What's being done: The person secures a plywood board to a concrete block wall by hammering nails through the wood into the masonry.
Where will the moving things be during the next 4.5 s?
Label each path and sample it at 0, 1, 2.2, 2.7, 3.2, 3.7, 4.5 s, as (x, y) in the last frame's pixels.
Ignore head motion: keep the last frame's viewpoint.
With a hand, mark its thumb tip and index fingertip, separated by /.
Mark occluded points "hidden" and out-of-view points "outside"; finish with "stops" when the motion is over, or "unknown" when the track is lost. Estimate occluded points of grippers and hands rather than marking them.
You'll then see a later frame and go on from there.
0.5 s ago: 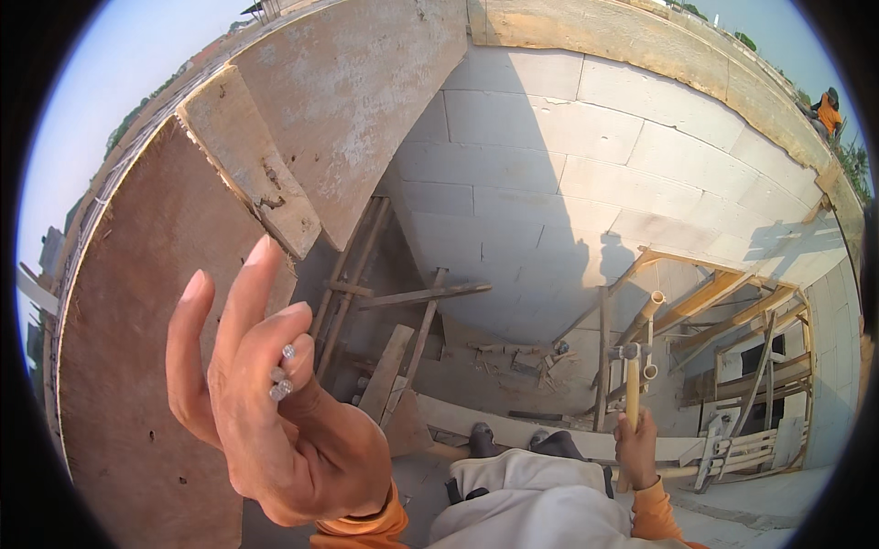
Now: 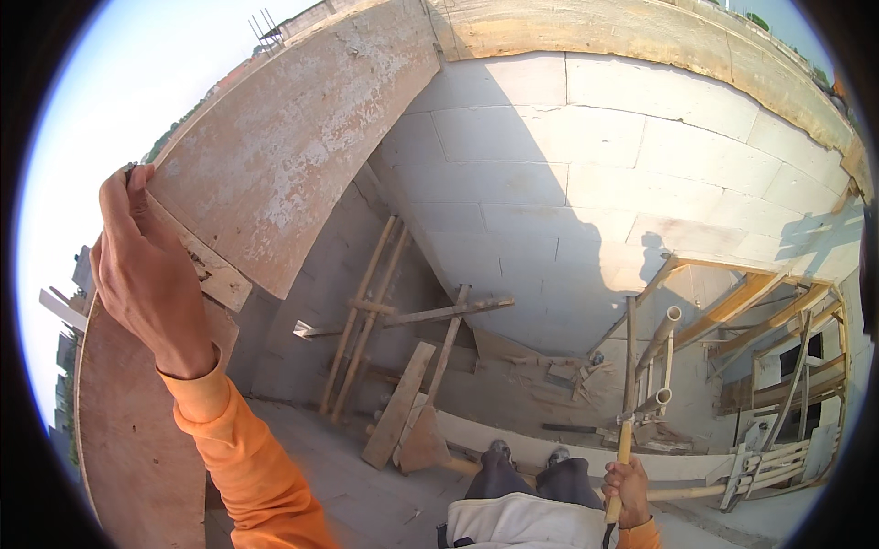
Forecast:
wooden-handled claw hammer: (622, 457) (556, 338) (448, 146) (463, 138) (456, 132) (438, 114) (665, 334)
left hand: (129, 190)/(127, 175) (133, 204)/(128, 193) (118, 224)/(119, 210) (122, 220)/(124, 207) (125, 214)/(127, 202) (125, 215)/(128, 206) (151, 191)/(141, 172)
right hand: (620, 462)/(623, 458) (558, 352)/(549, 348) (440, 143)/(438, 144) (456, 134)/(450, 134) (447, 130)/(444, 131) (444, 123)/(440, 130) (650, 370)/(654, 362)

